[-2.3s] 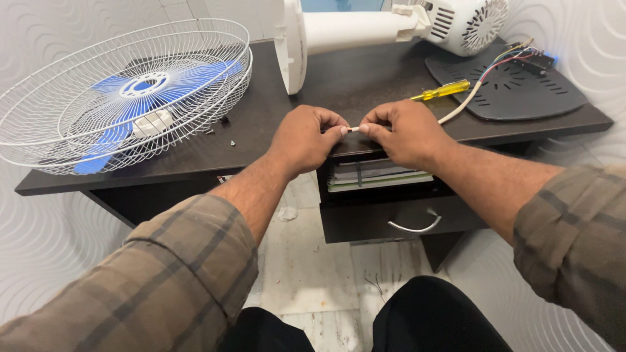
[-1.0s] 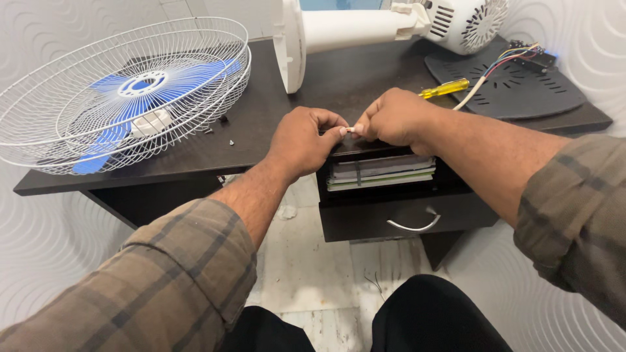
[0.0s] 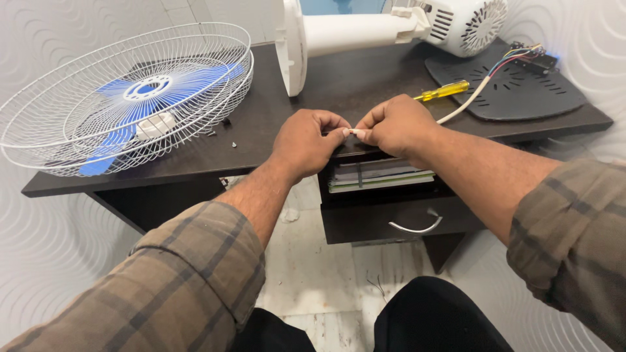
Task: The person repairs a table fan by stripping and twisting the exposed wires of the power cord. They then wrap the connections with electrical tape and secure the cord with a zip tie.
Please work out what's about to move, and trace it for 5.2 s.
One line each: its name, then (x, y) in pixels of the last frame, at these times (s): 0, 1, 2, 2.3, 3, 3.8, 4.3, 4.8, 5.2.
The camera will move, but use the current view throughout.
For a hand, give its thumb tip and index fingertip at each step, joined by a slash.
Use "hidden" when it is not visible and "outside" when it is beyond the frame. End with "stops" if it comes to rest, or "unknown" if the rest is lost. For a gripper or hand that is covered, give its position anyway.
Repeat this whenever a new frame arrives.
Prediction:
left hand: (347, 133)/(345, 134) (349, 136)/(348, 138) (347, 135)/(344, 135) (347, 135)/(345, 136) (342, 130)/(339, 133) (341, 135)/(341, 136) (346, 136)/(344, 137) (345, 136)/(343, 137) (345, 140)/(341, 122)
right hand: (354, 135)/(357, 139) (357, 137)/(360, 141) (361, 135)/(364, 134) (360, 129)/(361, 137) (371, 134)/(372, 133) (363, 138)/(365, 133) (354, 137)/(357, 141) (351, 135)/(357, 139) (361, 142)/(362, 133)

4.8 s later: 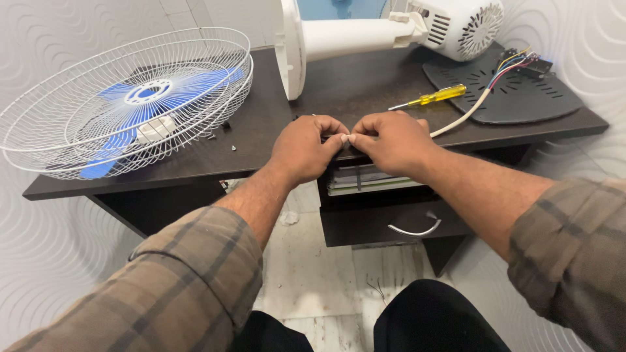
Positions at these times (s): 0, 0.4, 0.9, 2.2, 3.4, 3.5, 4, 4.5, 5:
left hand: (345, 139)/(343, 140) (344, 143)/(341, 125) (319, 143)/(304, 96) (326, 150)/(315, 146) (345, 125)/(350, 125) (344, 131)/(348, 134) (342, 138)/(339, 136) (343, 135)/(348, 140) (344, 136)/(343, 144)
right hand: (351, 139)/(356, 142) (361, 145)/(362, 136) (361, 148)/(369, 140) (360, 143)/(362, 142) (363, 139)/(361, 135) (362, 140)/(361, 137) (360, 141)/(365, 138) (360, 139)/(362, 142) (359, 140)/(360, 142)

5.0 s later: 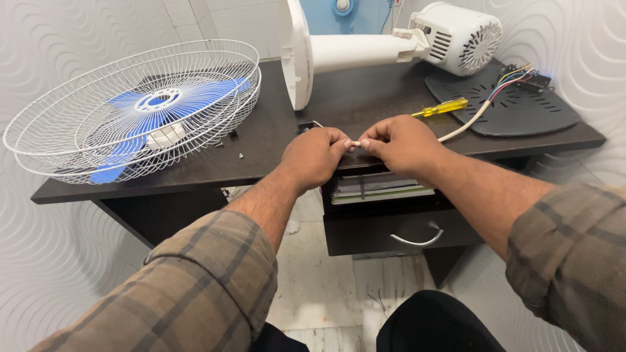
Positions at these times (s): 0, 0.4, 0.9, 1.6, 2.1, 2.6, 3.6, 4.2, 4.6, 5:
white cable harness with switch block and capacitor: (454, 134) (452, 135) (449, 137) (444, 137) (455, 127) (409, 135) (384, 139) (380, 155) (377, 158) (376, 153)
left hand: (349, 142)/(347, 151) (349, 143)/(348, 152) (350, 144)/(348, 152) (349, 144)/(348, 152) (336, 139)/(339, 141) (326, 139)/(330, 133) (314, 152)/(294, 131) (289, 141)/(292, 136) (297, 145)/(297, 135) (307, 148)/(297, 125)
right hand: (363, 146)/(364, 148) (355, 149)/(362, 151) (357, 141)/(360, 154) (357, 138)/(358, 148) (377, 141)/(384, 138) (476, 121)/(484, 88) (472, 126)/(457, 114) (468, 132)/(462, 127) (457, 136)/(454, 130) (446, 142)/(449, 138)

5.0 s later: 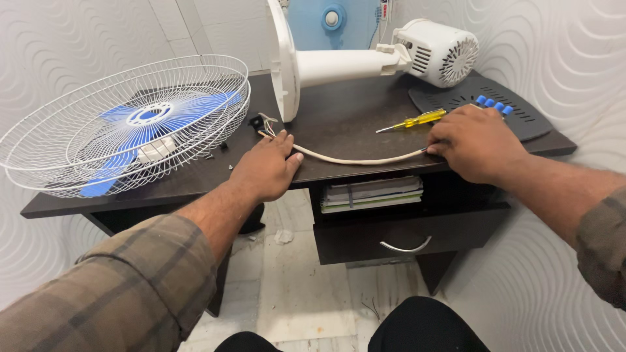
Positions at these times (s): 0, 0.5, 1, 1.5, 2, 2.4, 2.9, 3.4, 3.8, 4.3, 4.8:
white cable harness with switch block and capacitor: (364, 161) (340, 164) (332, 169) (304, 159) (291, 154) (276, 140) (271, 137) (276, 136) (277, 134) (274, 124) (268, 120)
left hand: (297, 157)/(288, 136) (317, 161)/(312, 160) (338, 183)/(335, 185) (323, 157)/(333, 170) (310, 156)/(326, 170) (301, 149)/(311, 148) (301, 147)/(309, 141) (303, 147)/(310, 141) (303, 145)/(308, 137) (296, 140)/(301, 132) (289, 134)/(294, 126)
right hand: (431, 151)/(433, 146) (400, 152)/(409, 151) (394, 156)/(401, 154) (352, 158)/(355, 176) (317, 166)/(322, 188) (309, 159)/(311, 176) (311, 147)/(315, 175) (312, 144)/(311, 176) (311, 153)/(307, 170) (304, 159)/(305, 175) (296, 145)/(294, 178)

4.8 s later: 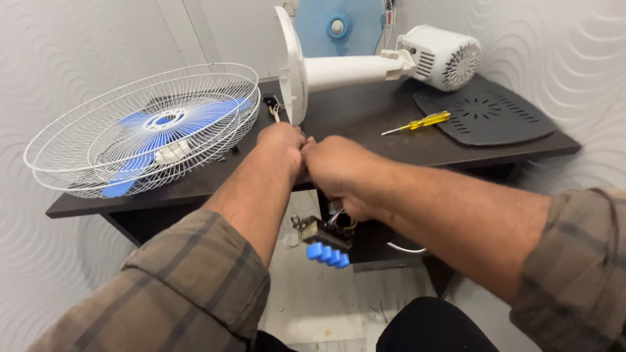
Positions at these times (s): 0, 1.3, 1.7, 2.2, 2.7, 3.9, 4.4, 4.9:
white cable harness with switch block and capacitor: (278, 118) (358, 155) (367, 154) (365, 156) (371, 155) (436, 145) (427, 147) (422, 147)
left hand: (297, 133)/(302, 125) (336, 190)/(333, 154) (359, 194)/(346, 154) (298, 155)/(287, 119) (309, 152)/(295, 128) (328, 156)/(332, 154) (329, 154)/(332, 156) (336, 162)/(331, 160)
right hand: (306, 141)/(304, 172) (454, 131)/(445, 133) (430, 143)/(413, 130) (394, 157)/(390, 154) (379, 163)/(376, 151) (357, 157)/(360, 160) (343, 161)/(345, 152) (338, 157)/(344, 153)

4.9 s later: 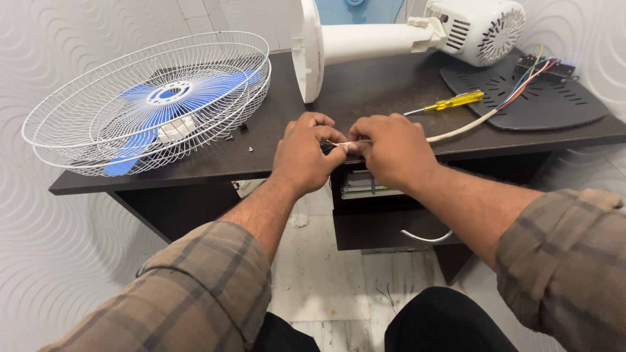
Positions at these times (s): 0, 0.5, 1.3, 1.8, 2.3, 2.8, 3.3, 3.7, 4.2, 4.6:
short yellow wire sleeve: hidden hidden (343, 134) (348, 136) (349, 139) (346, 137) (339, 134) (337, 133) (317, 118) (324, 123)
left hand: (347, 151)/(341, 148) (342, 152)/(339, 136) (326, 135)/(330, 132) (340, 134)/(336, 136) (339, 140)/(339, 143) (336, 137)/(333, 139) (330, 133)/(327, 139) (322, 131)/(323, 133) (306, 116)/(307, 120) (315, 122)/(311, 121)
right hand: (349, 145)/(355, 141) (352, 141)/(357, 138) (365, 138)/(366, 142) (363, 141)/(364, 142) (362, 141)/(365, 142) (362, 139)/(365, 141) (363, 140)/(367, 144) (362, 139)/(367, 142) (356, 145)/(373, 148) (360, 135)/(361, 131)

